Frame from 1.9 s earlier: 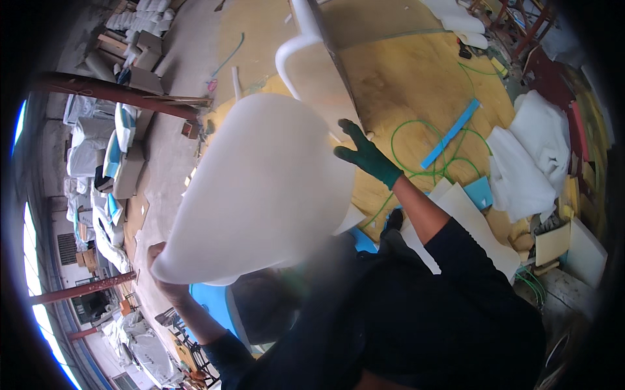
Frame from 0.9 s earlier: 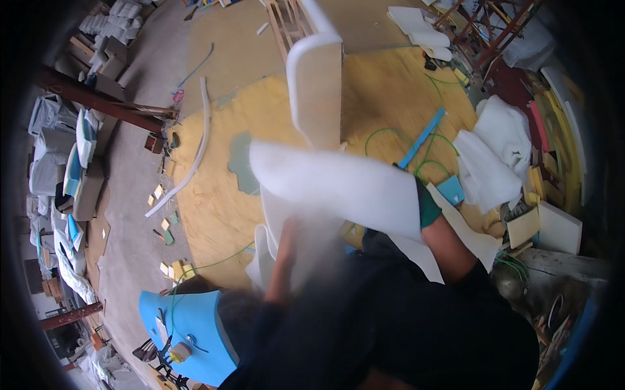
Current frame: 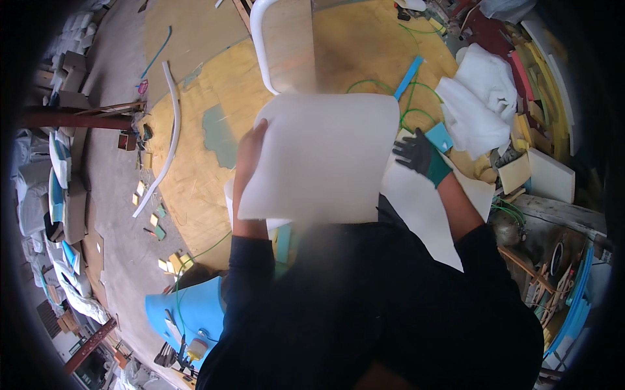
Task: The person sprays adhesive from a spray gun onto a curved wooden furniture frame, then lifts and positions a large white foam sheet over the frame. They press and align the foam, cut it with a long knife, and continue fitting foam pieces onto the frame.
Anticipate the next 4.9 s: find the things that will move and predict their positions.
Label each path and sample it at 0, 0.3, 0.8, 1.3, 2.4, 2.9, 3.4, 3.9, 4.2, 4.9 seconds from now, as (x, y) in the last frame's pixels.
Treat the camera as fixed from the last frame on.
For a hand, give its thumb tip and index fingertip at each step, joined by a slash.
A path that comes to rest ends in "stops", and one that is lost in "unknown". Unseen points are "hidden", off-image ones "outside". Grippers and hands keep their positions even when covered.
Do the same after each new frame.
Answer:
large white foam sheet: (322, 161) (313, 156) (342, 182) (309, 118) (294, 84) (297, 73) (293, 86) (287, 70) (287, 67) (286, 58)
left hand: (265, 123)/(277, 132) (268, 126)/(267, 121) (243, 159)/(262, 157) (241, 135)/(251, 136) (229, 125)/(228, 122) (229, 110)/(229, 105) (216, 99)/(218, 97) (210, 89)/(209, 86) (205, 88)/(205, 86) (196, 89)/(193, 85)
right hand: (411, 129)/(400, 137) (372, 163)/(368, 168) (422, 125)/(412, 111) (392, 78)/(387, 73) (344, 57)/(347, 59) (348, 45)/(349, 47) (346, 45)/(342, 46) (334, 42)/(330, 42) (332, 42)/(327, 41) (322, 29)/(328, 32)

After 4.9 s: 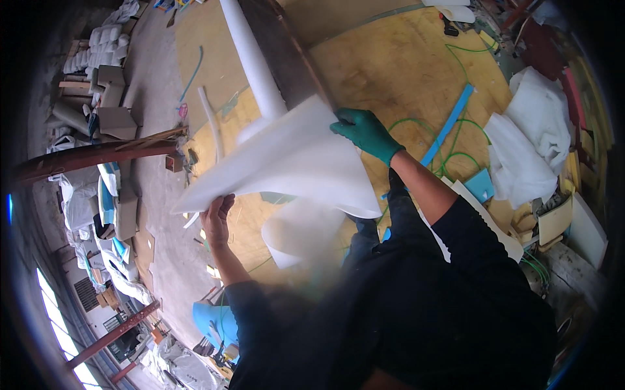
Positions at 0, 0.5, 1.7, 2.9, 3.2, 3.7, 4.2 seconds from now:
large white foam sheet: (298, 166) (297, 166) (294, 165) (305, 189) (306, 179) (293, 165) (301, 157)
left hand: (219, 197)/(216, 189) (218, 195)/(216, 187) (216, 168)/(215, 161) (252, 200)/(252, 195) (236, 192)/(238, 187) (228, 183)/(231, 177) (228, 178)/(227, 171)
right hand: (334, 126)/(343, 126) (327, 123)/(329, 120) (324, 115)/(323, 106) (340, 122)/(339, 114) (321, 116)/(321, 108) (301, 110)/(296, 96) (360, 144)/(366, 128)

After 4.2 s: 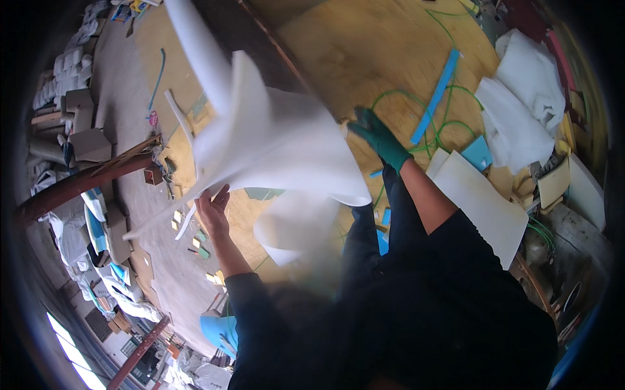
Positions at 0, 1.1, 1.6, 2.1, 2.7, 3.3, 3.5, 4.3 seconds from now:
large white foam sheet: (283, 151) (260, 160) (253, 153) (237, 146) (243, 153) (248, 155) (273, 137) (280, 147)
left hand: (204, 191)/(202, 182) (204, 217)/(205, 211) (200, 204)/(199, 200) (282, 160)/(290, 156) (315, 134)/(307, 120) (318, 110)/(307, 111) (328, 121)/(320, 116) (334, 130)/(329, 122)
right hand: (350, 128)/(354, 108) (329, 125)/(331, 129) (320, 116)/(324, 116) (327, 125)/(333, 124) (328, 124)/(328, 124) (316, 116)/(316, 114) (346, 133)/(351, 124) (340, 138)/(342, 136)

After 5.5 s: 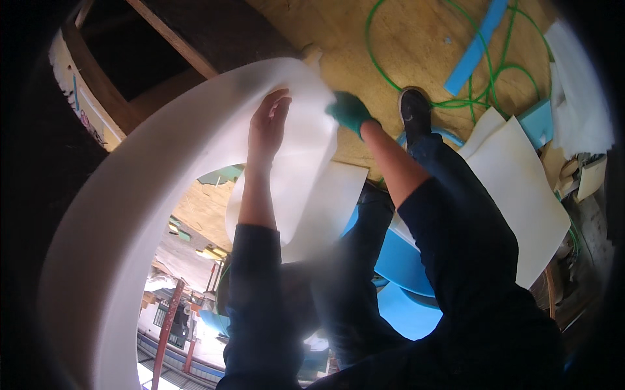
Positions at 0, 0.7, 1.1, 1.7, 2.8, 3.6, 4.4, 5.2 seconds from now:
large white foam sheet: (210, 132) (215, 110) (213, 91) (226, 88) (240, 79) (206, 92) (180, 143) (98, 289)
left hand: (285, 100)/(287, 94) (288, 95)/(285, 80) (284, 93)/(280, 80) (258, 125)/(244, 129) (255, 127)/(242, 131) (305, 60)/(305, 49) (269, 102)/(268, 96) (134, 340)/(125, 319)
right hand: (328, 110)/(330, 105) (289, 114)/(302, 112) (320, 81)/(323, 82) (334, 87)/(341, 80) (325, 68)/(336, 64) (309, 44)/(307, 41) (256, 47)/(249, 42) (185, 83)/(191, 79)

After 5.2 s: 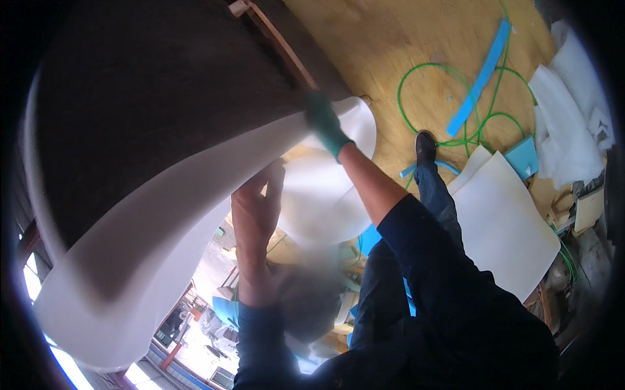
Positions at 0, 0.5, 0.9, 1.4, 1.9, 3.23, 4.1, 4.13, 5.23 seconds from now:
large white foam sheet: (225, 171) (202, 204) (223, 235) (254, 192) (250, 142) (373, 118) (336, 151) (333, 154) (347, 122)
left hand: (278, 171)/(278, 162) (163, 287)/(161, 271) (249, 276)/(247, 263) (214, 219)/(215, 198) (287, 220)/(288, 208) (365, 208)/(373, 201) (422, 303)/(426, 298) (418, 303)/(423, 298) (397, 315)/(403, 311)
right hand: (313, 97)/(311, 97) (271, 120)/(266, 107) (307, 106)/(296, 84) (386, 231)/(381, 204) (326, 200)/(334, 175) (360, 126)/(354, 122) (318, 219)/(325, 213) (316, 224)/(322, 218) (241, 321)/(239, 318)

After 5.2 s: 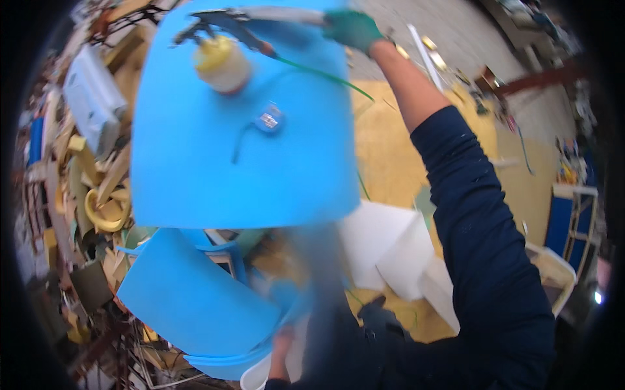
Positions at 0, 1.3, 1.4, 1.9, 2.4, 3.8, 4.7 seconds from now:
long knife: (291, 16) (434, 327) (429, 322) (419, 299) (423, 285) (421, 279) (419, 292)
left hand: (289, 329)/(292, 330) (409, 303)/(407, 300) (407, 304)/(405, 301) (408, 285)/(415, 280) (407, 280)/(416, 274) (402, 280)/(415, 271) (410, 263)/(414, 255)
right hand: (328, 33)/(331, 27) (424, 345)/(425, 342) (421, 341)/(421, 339) (411, 318)/(415, 314) (414, 300)/(417, 296) (415, 293)/(416, 291) (410, 310)/(411, 308)

